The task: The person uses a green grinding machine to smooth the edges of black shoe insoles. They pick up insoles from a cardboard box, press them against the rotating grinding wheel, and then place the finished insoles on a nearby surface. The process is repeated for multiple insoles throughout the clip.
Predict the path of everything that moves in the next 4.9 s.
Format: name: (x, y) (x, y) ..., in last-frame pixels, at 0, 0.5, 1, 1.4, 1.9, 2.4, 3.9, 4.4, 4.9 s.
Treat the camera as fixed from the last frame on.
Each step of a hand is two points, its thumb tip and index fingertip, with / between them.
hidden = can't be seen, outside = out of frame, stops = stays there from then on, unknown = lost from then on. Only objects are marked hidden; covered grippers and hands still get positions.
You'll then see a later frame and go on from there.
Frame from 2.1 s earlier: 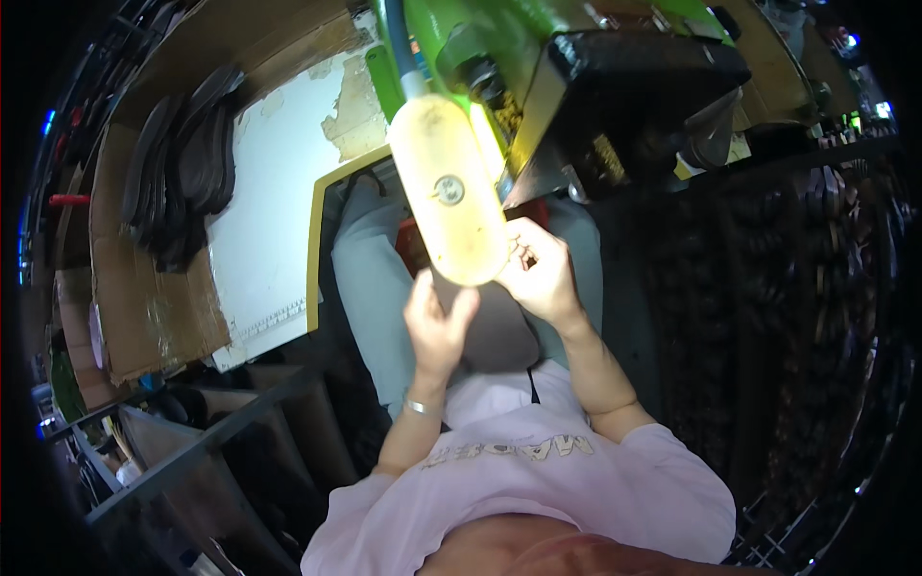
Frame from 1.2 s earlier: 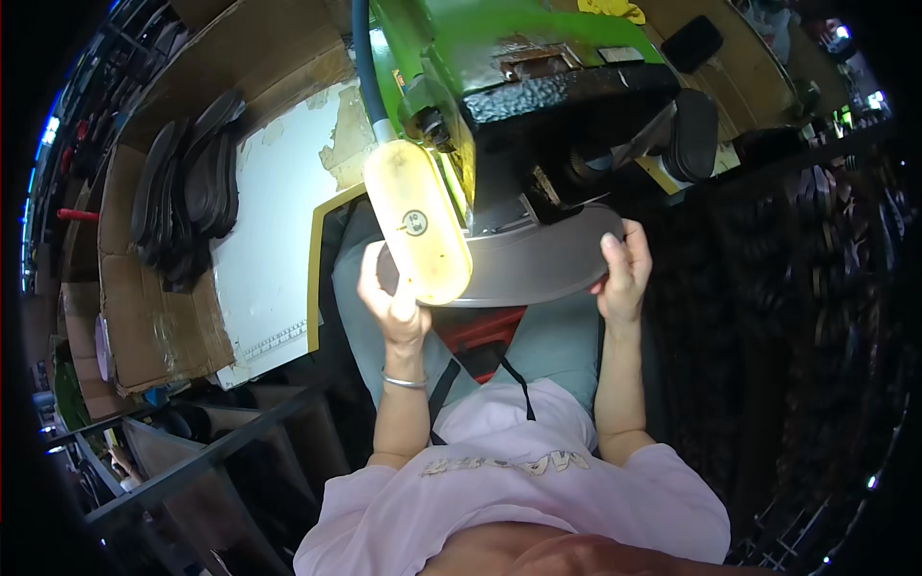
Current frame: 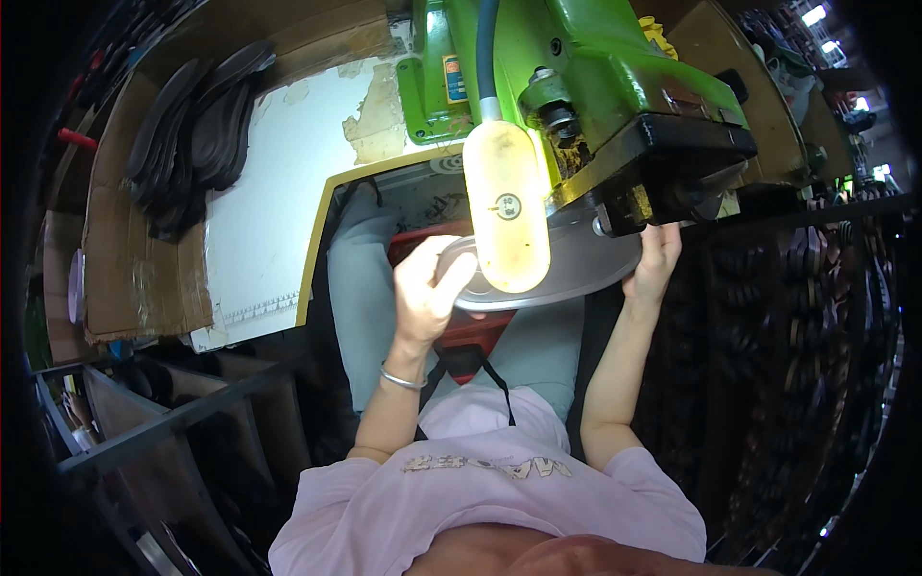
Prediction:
black shoe insole: (559, 262) (439, 298) (670, 188) hidden hidden hidden hidden hidden hidden
black shoe insole: hidden hidden hidden hidden hidden (198, 119) (538, 315) (546, 277) (518, 279)
stack of black insoles: (190, 141) (190, 141) (190, 141) (190, 141) (182, 142) (195, 165) (224, 138) stops
left hand: (470, 262)/(471, 247) (351, 304)/(351, 295) (571, 293)/(571, 269) (254, 164)/(234, 155) (233, 145)/(217, 130) (286, 154)/(260, 118) (513, 268)/(513, 254) (475, 278)/(468, 243) (449, 294)/(434, 280)
right hand: (646, 213)/(645, 202) (525, 262)/(535, 246) (671, 208)/(682, 195) (674, 161)/(681, 159) (622, 235)/(628, 227) (542, 272)/(546, 257) (539, 381)/(546, 338) (630, 253)/(634, 230) (606, 261)/(616, 231)

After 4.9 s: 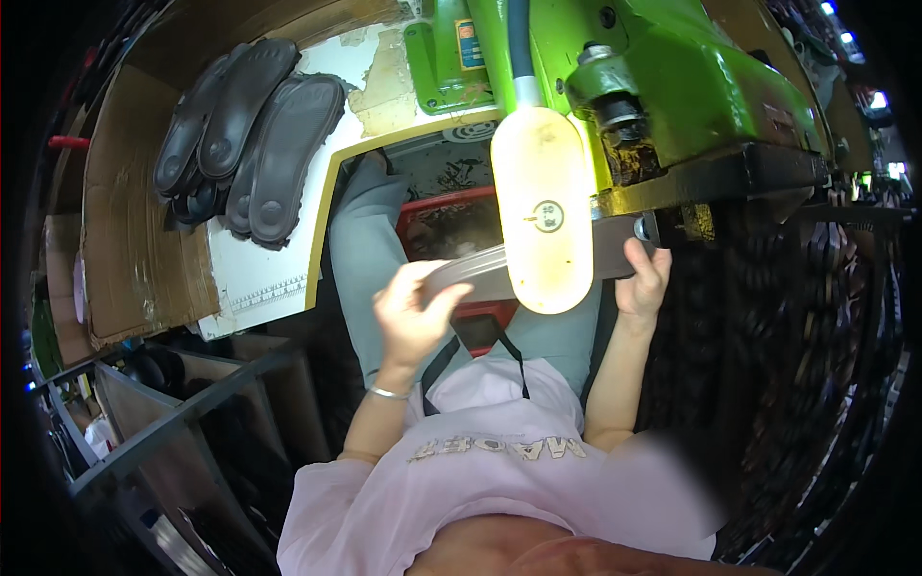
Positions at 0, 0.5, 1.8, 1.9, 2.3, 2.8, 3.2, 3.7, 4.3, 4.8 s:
black shoe insole: (536, 262) (581, 254) (523, 297) (533, 299) (597, 263) (539, 264) (537, 280) (531, 284) (546, 285) (599, 270)
left hand: (463, 279)/(447, 265) (500, 251)/(487, 245) (499, 260)/(496, 249) (495, 267)/(489, 251) (524, 250)/(517, 227) (553, 272)/(548, 254) (528, 247)/(514, 247) (524, 250)/(512, 245) (534, 236)/(529, 226) (523, 247)/(525, 223)
right hand: (628, 243)/(639, 211) (668, 225)/(673, 209) (523, 368)/(521, 346) (553, 365)/(553, 342) (665, 269)/(664, 256) (580, 264)/(593, 237) (604, 248)/(613, 227) (591, 246)/(599, 227) (542, 310)/(549, 273) (683, 272)/(682, 255)

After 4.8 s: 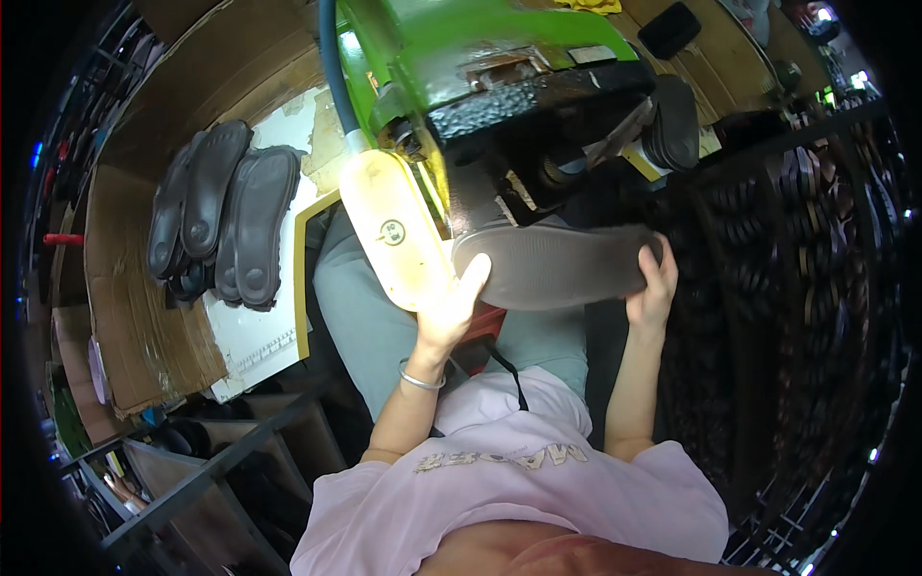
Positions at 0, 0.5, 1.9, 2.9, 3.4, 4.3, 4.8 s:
black shoe insole: (556, 266) (502, 255) (496, 264) (415, 283) (442, 324) (454, 282) (464, 271)
left hand: (476, 261)/(474, 239) (448, 277)/(441, 254) (470, 250)/(467, 246) (403, 266)/(369, 248) (444, 344)/(412, 349) (416, 251)/(392, 249) (472, 268)/(439, 246)
right hand: (645, 248)/(642, 232) (613, 192)/(611, 175) (593, 158)/(587, 151) (515, 239)/(514, 222) (471, 252)/(486, 239) (571, 202)/(558, 197) (556, 230)/(546, 215)

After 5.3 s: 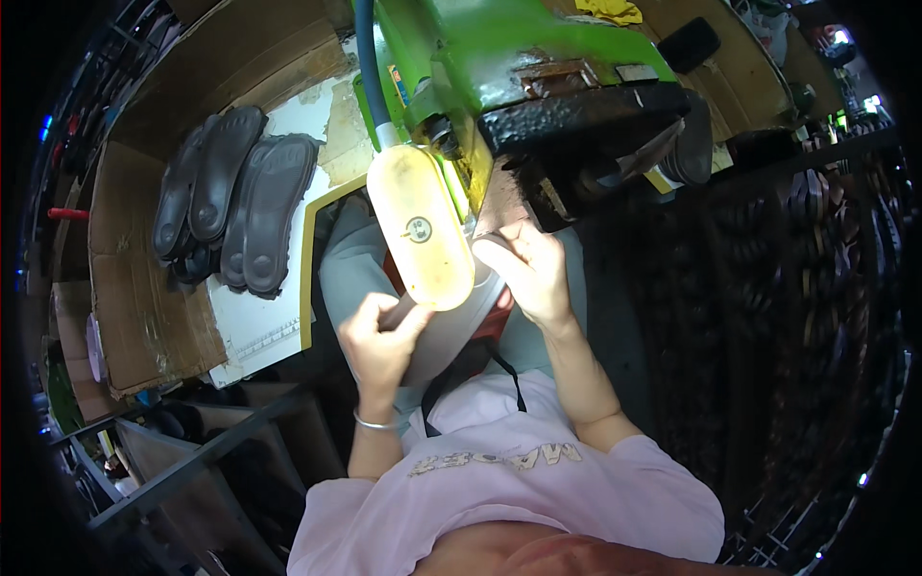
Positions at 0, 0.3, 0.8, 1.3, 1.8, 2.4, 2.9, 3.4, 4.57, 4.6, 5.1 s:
black shoe insole: (447, 320) (459, 309) (460, 298) (550, 290) (706, 132) stops
black shoe insole: (275, 212) (275, 212) (275, 212) (275, 212) (261, 239) (540, 307) (546, 297) (525, 265) (514, 309) (523, 307) (551, 253)
left hand: (430, 306)/(403, 312) (466, 313)/(436, 302) (449, 264)/(431, 251) (297, 289)/(268, 273) (251, 286)/(219, 270) (520, 296)/(513, 274) (484, 276)/(475, 261) (447, 278)/(440, 249) (474, 280)/(462, 256) (477, 280)/(466, 256) (491, 263)/(481, 241)
right hand: (487, 248)/(487, 244) (516, 263)/(522, 251) (533, 245)/(532, 235) (607, 254)/(601, 242) (700, 170)/(725, 167) (537, 358)/(539, 328) (578, 339)/(591, 303) (602, 235)/(611, 203) (548, 368)/(550, 346) (568, 359)/(571, 338) (642, 185)/(636, 175)

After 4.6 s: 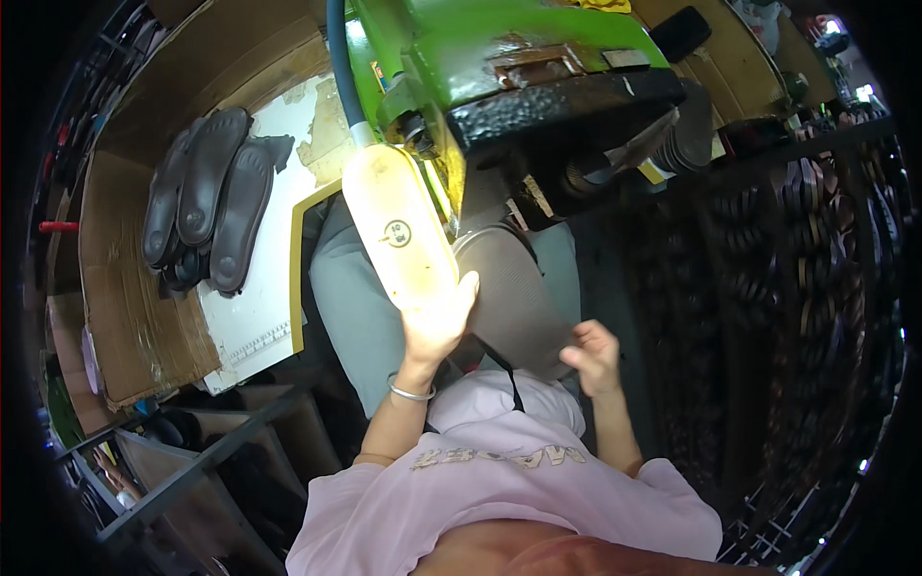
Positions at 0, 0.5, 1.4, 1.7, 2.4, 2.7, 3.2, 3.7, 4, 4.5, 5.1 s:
black shoe insole: (513, 302) (534, 249) (411, 323) (459, 335) (478, 307) (521, 278) (461, 287) (439, 302) (530, 267) (543, 244) (439, 286)
left hand: (466, 277)/(453, 252) (479, 259)/(468, 237) (381, 355)/(370, 348) (476, 317)/(467, 293) (418, 296)/(395, 263) (431, 282)/(413, 258) (379, 315)/(372, 307) (434, 328)/(423, 305) (477, 318)/(474, 294) (488, 260)/(455, 248) (409, 297)/(364, 295)
right hand: (562, 352)/(565, 331) (632, 175)/(626, 164) (464, 249)/(463, 233) (473, 266)/(478, 254) (543, 306)/(551, 295) (583, 250)/(598, 236) (508, 242)/(548, 187) (435, 283)/(492, 222) (502, 300)/(517, 274) (595, 231)/(601, 200) (523, 260)/(518, 233)

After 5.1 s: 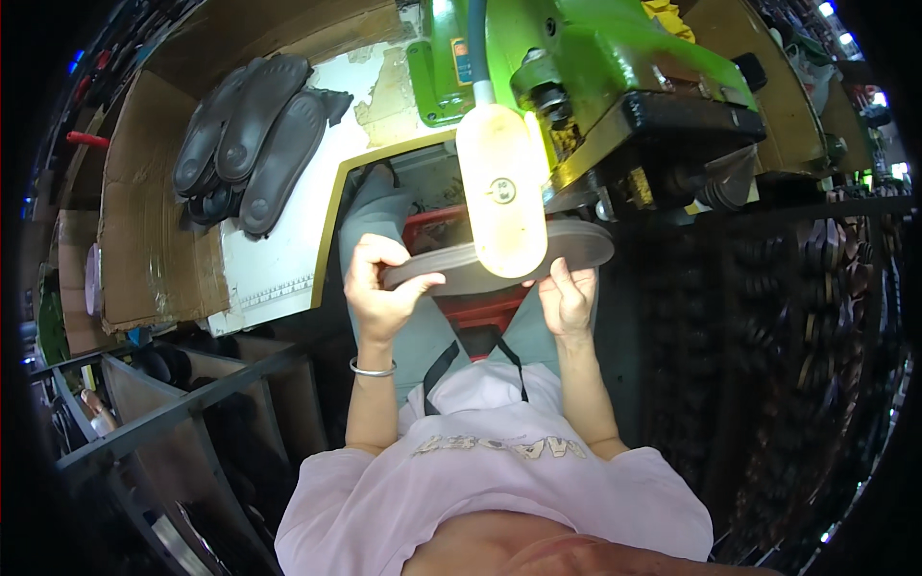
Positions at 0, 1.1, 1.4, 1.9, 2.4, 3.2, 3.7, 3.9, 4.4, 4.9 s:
black shoe insole: (497, 261) (571, 246) (535, 251) (535, 277) (765, 198) (751, 179) (741, 168) (741, 168) (741, 168) hidden
black shoe insole: (284, 161) (284, 161) (284, 161) (284, 161) (284, 161) (327, 221) (528, 309) (552, 295) (578, 289) (568, 246)
left hand: (448, 272)/(405, 260) (514, 237)/(489, 230) (470, 243)/(443, 234) (495, 293)/(487, 265) (523, 271)/(520, 245) (327, 287)/(278, 260) (510, 301)/(491, 243) (564, 276)/(561, 262) (532, 254)/(529, 235) (490, 242)/(491, 219)
right hand: (561, 259)/(561, 232) (639, 247)/(635, 230) (598, 246)/(594, 234) (605, 272)/(601, 255) (727, 208)/(725, 197) (603, 246)/(601, 230) (569, 358)/(572, 319) (538, 366)/(541, 336) (619, 337)/(634, 294) (649, 206)/(647, 175)

